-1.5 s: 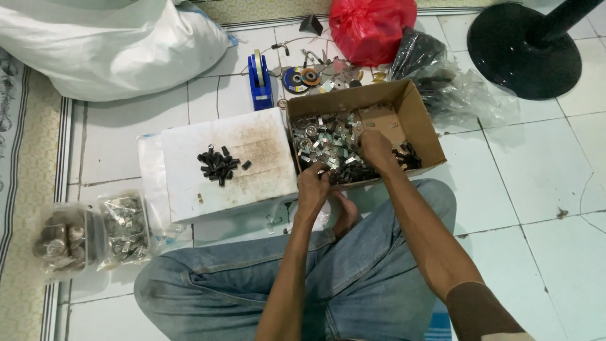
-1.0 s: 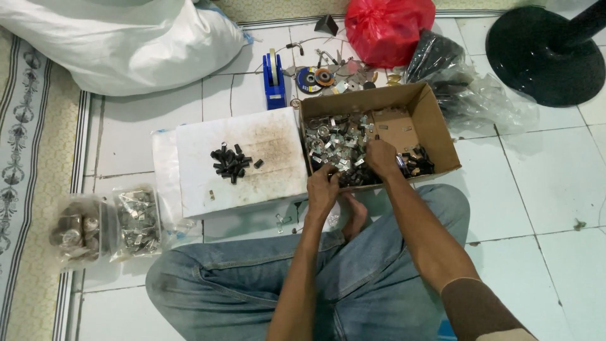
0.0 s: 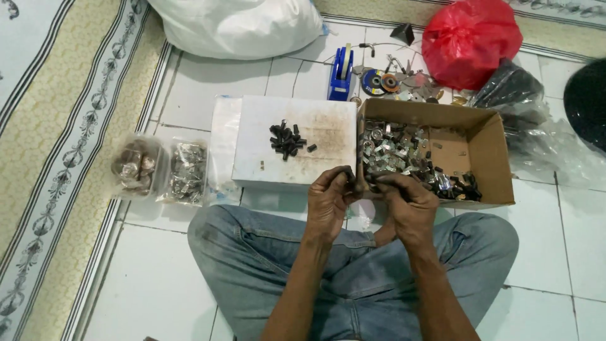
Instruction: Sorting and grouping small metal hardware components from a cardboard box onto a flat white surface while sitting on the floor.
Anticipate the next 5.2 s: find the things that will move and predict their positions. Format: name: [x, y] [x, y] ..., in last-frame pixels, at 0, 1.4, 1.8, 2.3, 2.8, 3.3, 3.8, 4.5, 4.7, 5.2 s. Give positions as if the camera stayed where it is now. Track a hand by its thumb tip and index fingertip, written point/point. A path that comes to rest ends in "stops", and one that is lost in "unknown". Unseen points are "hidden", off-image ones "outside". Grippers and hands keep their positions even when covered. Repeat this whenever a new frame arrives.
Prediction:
small black hardware piece: [353, 179] [349, 189] [345, 184] [335, 180] [334, 181] [302, 167] [299, 143] hidden hidden hidden
left hand: [345, 177]/[347, 169] [340, 184]/[342, 179] [338, 187]/[338, 181] [332, 179]/[331, 176] [327, 184]/[328, 177] [304, 168]/[300, 164] [305, 147]/[297, 138] [387, 165]/[388, 156] [387, 162]/[385, 155] [384, 162]/[383, 157]
right hand: [385, 190]/[383, 177] [359, 190]/[363, 187] [347, 187]/[349, 184] [343, 182]/[334, 179] [340, 182]/[336, 175] [350, 187]/[348, 170] [419, 156]/[419, 147] [412, 170]/[411, 168] [407, 169]/[405, 171] [406, 168]/[403, 165]

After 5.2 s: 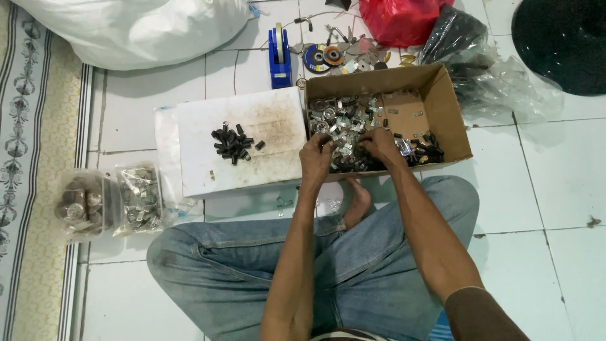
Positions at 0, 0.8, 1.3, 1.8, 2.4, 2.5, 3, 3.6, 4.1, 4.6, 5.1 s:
left hand: [331, 144]/[330, 138] [337, 147]/[334, 138] [331, 143]/[334, 139] [331, 144]/[334, 139] [334, 148]/[333, 142] [335, 147]/[333, 141] [342, 150]/[339, 144] [339, 150]/[341, 146] [335, 148]/[340, 140] [337, 149]/[340, 142] [337, 148]/[335, 137]
right hand: [362, 142]/[358, 139] [366, 124]/[362, 117] [363, 145]/[362, 145] [358, 147]/[357, 139] [351, 140]/[353, 133] [354, 135]/[356, 128] [345, 146]/[346, 141] [344, 147]/[343, 140] [344, 145]/[339, 144] [348, 143]/[342, 139] [344, 143]/[340, 138]

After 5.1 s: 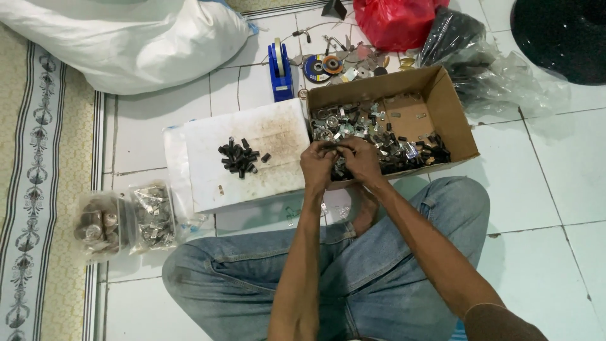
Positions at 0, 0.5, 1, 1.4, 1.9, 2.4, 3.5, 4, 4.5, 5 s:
small black hardware piece: hidden hidden hidden hidden hidden hidden [330, 166] [327, 190] [314, 200] [303, 204]
left hand: [333, 153]/[331, 142] [336, 151]/[328, 143] [330, 151]/[323, 145] [333, 148]/[326, 143] [343, 154]/[354, 148] [338, 156]/[342, 159] [333, 175]/[326, 161] [318, 198]/[318, 189] [308, 207]/[307, 199] [300, 210]/[300, 201]
right hand: [341, 148]/[336, 143] [343, 146]/[338, 142] [338, 146]/[334, 141] [343, 151]/[338, 143] [367, 143]/[362, 138] [368, 139]/[362, 134] [355, 149]/[357, 141] [336, 187]/[337, 181] [329, 195]/[322, 192] [313, 201]/[307, 197]

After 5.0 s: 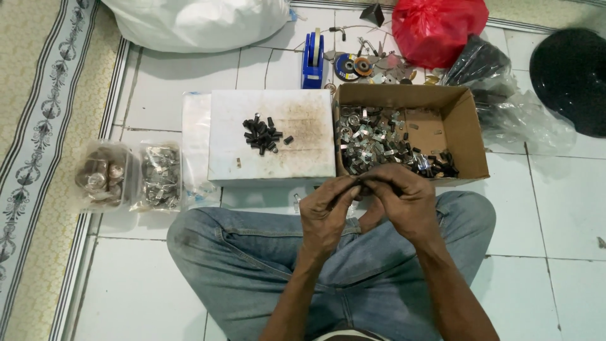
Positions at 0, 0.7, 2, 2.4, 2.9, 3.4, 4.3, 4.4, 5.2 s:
small black hardware piece: [361, 183] [322, 190] [267, 142] hidden hidden hidden hidden hidden hidden
small silver metal clip: hidden hidden hidden hidden [357, 127] [368, 149] [362, 131] stops
left hand: [358, 187]/[360, 178] [321, 194]/[318, 187] [268, 146]/[264, 138] [361, 140]/[367, 132] [350, 137]/[355, 130] [361, 160]/[365, 149] [359, 146]/[360, 134] [357, 146]/[358, 134] [357, 148]/[358, 141]
right hand: [368, 182]/[364, 177] [325, 188]/[320, 184] [378, 146]/[377, 142] [372, 154]/[370, 151] [357, 145]/[359, 143] [373, 152]/[371, 140] [365, 151]/[361, 143] [360, 147]/[358, 139] [364, 156]/[362, 151]

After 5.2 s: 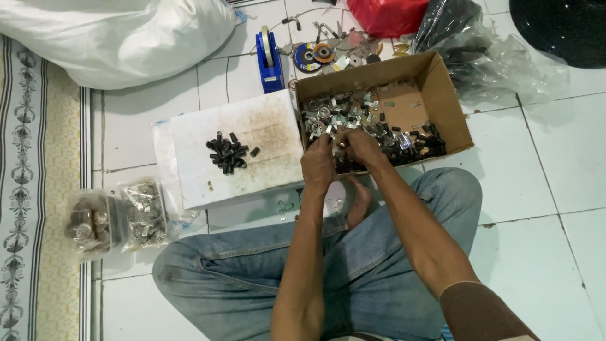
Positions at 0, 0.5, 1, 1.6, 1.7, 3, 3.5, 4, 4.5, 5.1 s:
small silver metal clip: [329, 130] [327, 130] [328, 129] [332, 133] [332, 133] [339, 136] [332, 132] [334, 136] [340, 134] [342, 134]
left hand: [329, 147]/[328, 139] [328, 147]/[328, 139] [330, 146]/[328, 141] [330, 144]/[333, 135] [331, 141]/[335, 132] [339, 141]/[340, 135] [330, 138]/[333, 133] [332, 136]/[332, 137] [341, 138]/[339, 134] [342, 138]/[339, 132]
right hand: [346, 147]/[343, 141] [348, 136]/[350, 126] [345, 134]/[348, 119] [351, 131]/[353, 124] [350, 132]/[353, 126] [345, 137]/[346, 124] [350, 129]/[351, 122] [348, 131]/[350, 120] [345, 137]/[345, 126] [349, 138]/[342, 131]

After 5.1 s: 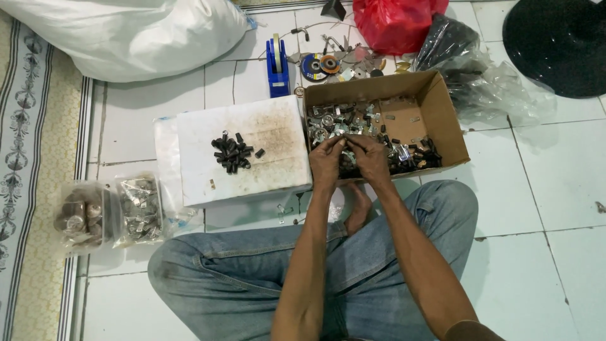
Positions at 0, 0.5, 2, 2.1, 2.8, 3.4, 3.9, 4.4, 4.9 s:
left hand: [345, 141]/[342, 136] [345, 143]/[344, 138] [341, 148]/[343, 141] [342, 146]/[344, 140] [346, 146]/[345, 139] [348, 145]/[345, 138] [343, 140]/[339, 137] [343, 143]/[338, 133] [332, 143]/[326, 138]
right hand: [351, 141]/[345, 135] [352, 145]/[345, 136] [353, 148]/[342, 139] [353, 147]/[342, 138] [351, 146]/[343, 137] [355, 147]/[344, 137] [359, 141]/[353, 135] [370, 136]/[371, 128] [349, 152]/[348, 152]

